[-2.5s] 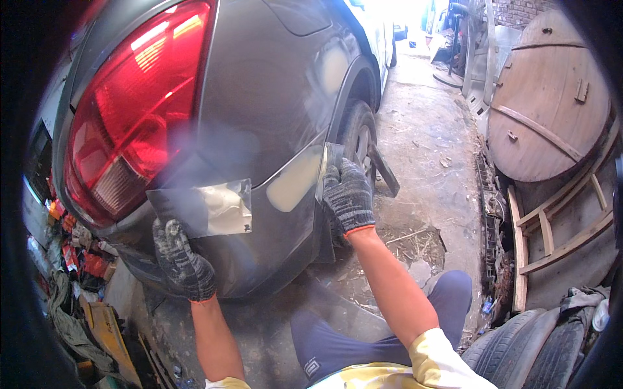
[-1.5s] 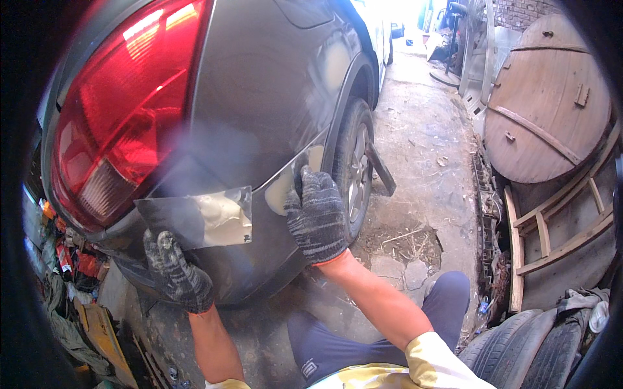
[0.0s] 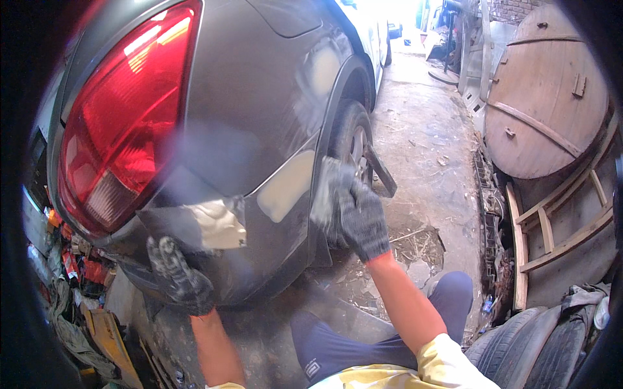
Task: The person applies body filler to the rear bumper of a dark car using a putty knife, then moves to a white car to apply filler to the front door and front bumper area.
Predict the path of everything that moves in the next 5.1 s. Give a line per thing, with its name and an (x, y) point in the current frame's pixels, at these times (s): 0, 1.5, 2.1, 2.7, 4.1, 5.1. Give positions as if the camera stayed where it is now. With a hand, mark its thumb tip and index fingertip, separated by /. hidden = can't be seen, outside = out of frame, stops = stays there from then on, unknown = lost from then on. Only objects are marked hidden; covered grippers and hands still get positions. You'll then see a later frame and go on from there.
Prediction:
metal plate with cream body filler: (194, 226) (198, 220) (199, 223) (201, 222) (253, 257) (179, 202)
metal putty knife: (331, 191) (321, 168) (296, 180) (332, 174) (319, 206) (329, 178)
left hand: (178, 249)/(167, 236) (171, 244)/(165, 228) (171, 244)/(166, 229) (174, 246)/(167, 231) (209, 264)/(204, 245) (155, 239)/(147, 220)
right hand: (342, 188)/(337, 185) (322, 169)/(325, 163) (295, 196)/(303, 171) (337, 166)/(338, 163) (327, 224)/(324, 208) (338, 174)/(337, 169)

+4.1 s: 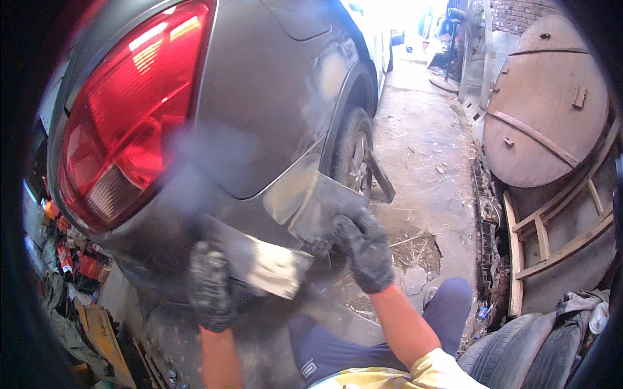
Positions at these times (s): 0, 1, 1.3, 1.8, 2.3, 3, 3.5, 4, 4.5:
metal plate with cream body filler: (255, 259) (182, 200) (185, 204) (186, 208) (184, 206) (200, 223) (200, 219) (197, 220) (194, 223)
metal putty knife: (324, 209) (333, 182) (330, 173) (311, 178) (285, 204) (331, 205) (327, 175) (295, 183) (252, 221)
left hand: (210, 264)/(205, 245) (156, 236)/(149, 217) (159, 235)/(152, 218) (159, 240)/(152, 222) (157, 241)/(147, 223) (181, 247)/(173, 231) (171, 238)/(165, 224) (173, 239)/(164, 225) (172, 242)/(159, 228)
right hand: (331, 227)/(329, 211) (342, 178)/(341, 173) (334, 170)/(337, 169) (306, 192)/(312, 177) (300, 225)/(300, 202) (334, 214)/(331, 204) (328, 173)/(332, 173) (294, 204)/(298, 187) (266, 241)/(259, 214)

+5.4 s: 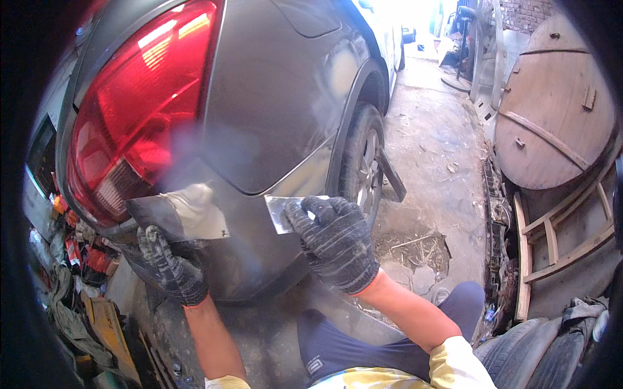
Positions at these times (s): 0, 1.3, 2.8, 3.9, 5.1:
metal plate with cream body filler: (178, 216) (264, 265) (183, 222) (182, 223) (198, 222)
metal putty knife: (292, 213) (334, 250) (342, 158) (335, 215) (335, 213)
left hand: (172, 235)/(152, 228) (250, 271)/(234, 250) (164, 243)/(153, 228) (167, 246)/(154, 229) (176, 244)/(167, 229)
right hand: (315, 240)/(296, 209) (345, 238)/(339, 227) (351, 155)/(351, 147) (344, 224)/(343, 207) (341, 214)/(345, 209)

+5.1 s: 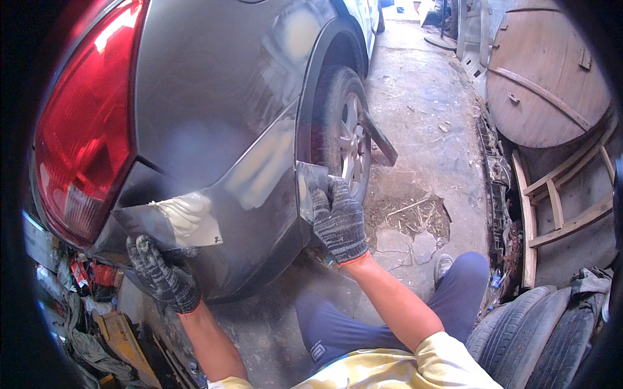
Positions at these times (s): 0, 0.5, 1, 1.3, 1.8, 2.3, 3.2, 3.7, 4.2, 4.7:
metal plate with cream body filler: (169, 223) (169, 225) (167, 228) (168, 228) (170, 230) (169, 227) (236, 248) (273, 233) (254, 234) (151, 224)
metal putty knife: (311, 189) (301, 186) (330, 188) (314, 193) (318, 174) (315, 171) (347, 171) (356, 213) (306, 261) (309, 197)
left hand: (154, 249)/(140, 236) (162, 245)/(140, 238) (157, 251)/(138, 241) (156, 250)/(139, 240) (154, 253)/(140, 240) (153, 249)/(139, 237) (214, 260)/(203, 250) (247, 245)/(235, 233) (241, 262)/(229, 248) (148, 265)/(131, 248)
right hand: (319, 190)/(323, 183) (308, 195)/(308, 183) (337, 189)/(332, 173) (323, 185)/(309, 160) (320, 193)/(304, 178) (317, 191)/(304, 173) (361, 174)/(359, 152) (368, 231)/(362, 204) (318, 274)/(300, 260) (314, 206)/(317, 195)

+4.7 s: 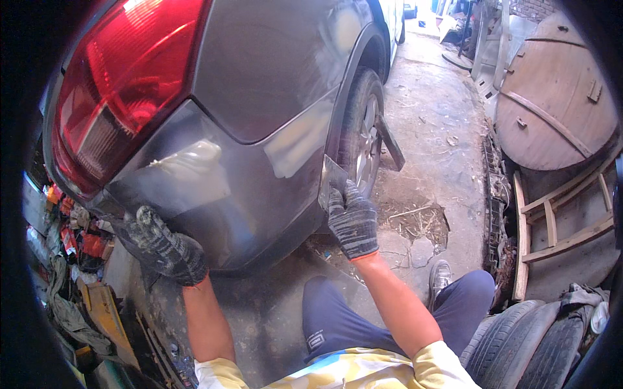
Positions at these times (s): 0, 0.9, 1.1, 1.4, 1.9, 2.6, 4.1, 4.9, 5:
metal plate with cream body filler: (171, 184) (266, 201) (274, 195) (207, 180) (204, 181) (200, 178) stops
metal putty knife: (333, 183) (334, 214) (313, 219) (344, 201) (327, 183) (329, 185) (335, 184) (315, 181) (301, 188)
left hand: (160, 227)/(144, 206) (240, 230)/(233, 212) (256, 226)/(248, 209) (201, 212)/(186, 200) (178, 211)/(167, 201) (177, 209)/(165, 197) (174, 209)/(162, 197) (173, 218)/(161, 202) (172, 218)/(160, 202)
right hand: (337, 191)/(340, 182) (338, 224)/(340, 202) (324, 239)/(314, 217) (348, 209)/(344, 194) (326, 193)/(330, 181) (331, 196)/(332, 189) (336, 195)/(337, 187) (307, 199)/(318, 182) (295, 211)/(308, 188)

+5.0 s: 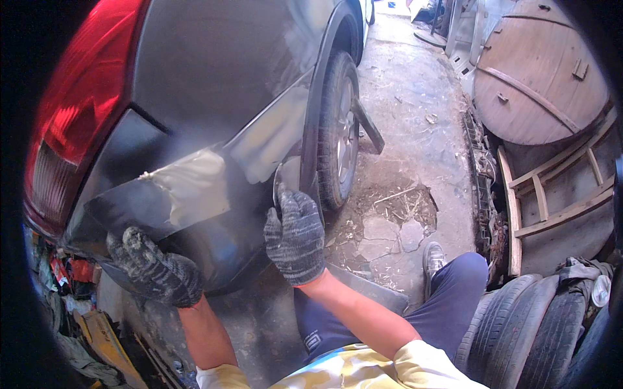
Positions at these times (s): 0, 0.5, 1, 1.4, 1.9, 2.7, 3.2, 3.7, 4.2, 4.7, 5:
metal putty knife: (278, 188) (320, 188) (309, 176) (292, 180) (321, 184) (270, 206) (295, 178) (307, 182) (296, 182) (316, 183) (313, 176)
left hand: (142, 244)/(127, 228) (140, 236)/(125, 226) (143, 237)/(128, 227) (143, 242)/(126, 230) (140, 238)/(123, 227) (139, 234)/(123, 223) (137, 234)/(121, 223) (140, 242)/(124, 228) (141, 237)/(125, 229) (133, 234)/(117, 226) (142, 235)/(126, 228)
right hand: (275, 213)/(286, 187) (320, 200)/(320, 190) (309, 196)/(311, 176) (287, 200)/(297, 182) (323, 198)/(325, 187) (267, 225)/(278, 199) (296, 198)/(301, 177) (311, 201)/(312, 186) (287, 210)/(297, 189) (316, 202)/(321, 186) (312, 194)/(319, 178)

